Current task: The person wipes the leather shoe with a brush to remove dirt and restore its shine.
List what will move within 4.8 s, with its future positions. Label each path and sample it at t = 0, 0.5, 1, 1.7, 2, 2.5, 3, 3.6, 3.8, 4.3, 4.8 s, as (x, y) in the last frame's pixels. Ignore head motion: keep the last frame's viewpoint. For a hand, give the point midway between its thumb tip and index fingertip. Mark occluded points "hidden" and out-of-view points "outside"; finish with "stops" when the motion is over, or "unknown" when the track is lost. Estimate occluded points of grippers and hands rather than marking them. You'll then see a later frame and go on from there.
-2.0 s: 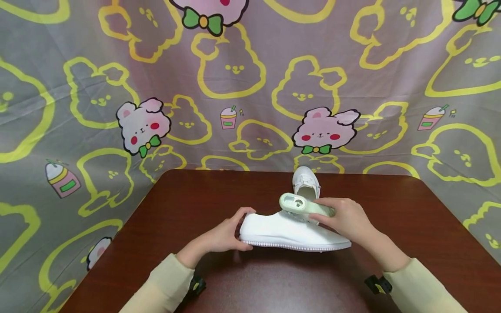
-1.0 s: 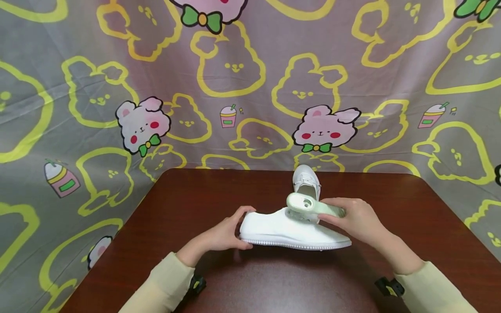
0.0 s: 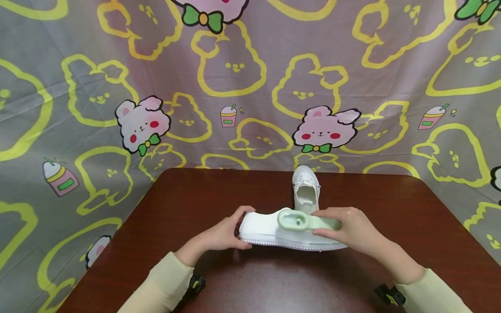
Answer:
light green shoe brush: (308, 222) (314, 212) (304, 238) (313, 219) (308, 234) (316, 220) (313, 225) (311, 233) (317, 226) (320, 226) (331, 217)
right hand: (313, 226) (320, 218) (309, 240) (319, 224) (314, 237) (321, 225) (318, 229) (317, 236) (321, 230) (325, 231) (335, 223)

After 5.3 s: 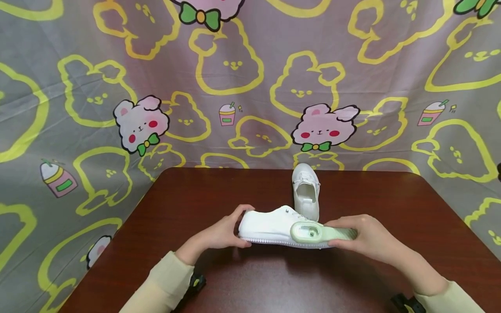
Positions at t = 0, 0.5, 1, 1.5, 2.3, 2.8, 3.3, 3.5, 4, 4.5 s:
light green shoe brush: (322, 233) (336, 213) (336, 225) (340, 230) (356, 231) (367, 230) (362, 237) (371, 235) (368, 231) (376, 232)
right hand: (327, 236) (339, 220) (339, 229) (344, 234) (360, 238) (372, 237) (367, 241) (378, 239) (373, 237) (381, 237)

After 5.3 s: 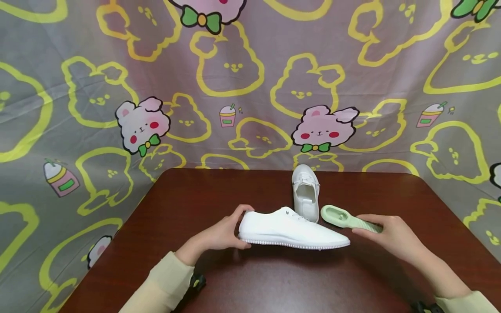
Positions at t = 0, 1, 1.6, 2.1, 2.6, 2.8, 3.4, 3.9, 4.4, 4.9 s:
white leather shoe: (288, 229) (277, 232) (277, 239) (277, 248) (277, 248) (277, 247) (277, 244) stops
light green shoe brush: (351, 222) (346, 217) (345, 218) (345, 220) (345, 226) (339, 238) (327, 244) (329, 256) (363, 242) (358, 242)
left hand: (252, 228) (236, 232) (238, 235) (235, 239) (238, 232) stops
right hand: (354, 226) (350, 223) (350, 224) (349, 226) (349, 232) (342, 244) (331, 248) (334, 258) (367, 248) (363, 247)

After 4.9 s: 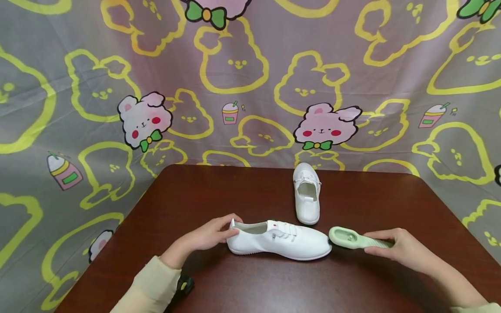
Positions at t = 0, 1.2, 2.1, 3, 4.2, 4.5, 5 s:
light green shoe brush: (359, 240) (343, 234) (328, 234) (332, 243) (362, 245) (348, 233) (345, 229)
right hand: (364, 245) (347, 239) (332, 239) (336, 249) (365, 248) (354, 237) (348, 234)

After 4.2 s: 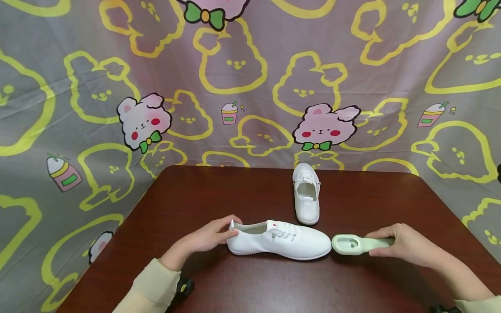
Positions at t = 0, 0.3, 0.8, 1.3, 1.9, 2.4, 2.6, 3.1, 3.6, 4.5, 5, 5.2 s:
light green shoe brush: (362, 244) (348, 232) (345, 229) (335, 227) (340, 233) (325, 228) (330, 230) (351, 222) (355, 221) (360, 223) stops
right hand: (365, 248) (354, 237) (348, 233) (340, 233) (344, 240) (330, 234) (333, 236) (355, 227) (360, 226) (365, 228) stops

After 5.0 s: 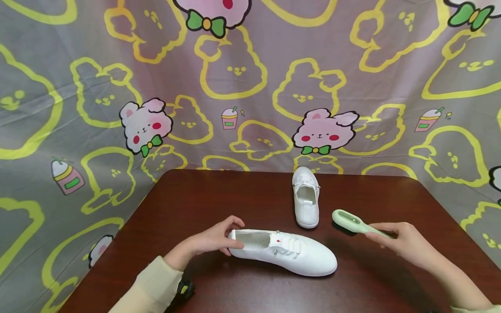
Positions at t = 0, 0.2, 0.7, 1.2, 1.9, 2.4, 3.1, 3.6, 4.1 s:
white leather shoe: (283, 251) (284, 251) (283, 252) (283, 240) (282, 236) (286, 236) (287, 241) (291, 236) (289, 237)
left hand: (243, 237) (245, 235) (244, 234) (246, 228) (246, 233) (251, 224) (253, 230) (258, 229) (255, 234)
right hand: (367, 232) (367, 232) (367, 233) (368, 231) (369, 230) (367, 227) (368, 225) (371, 223) (358, 232)

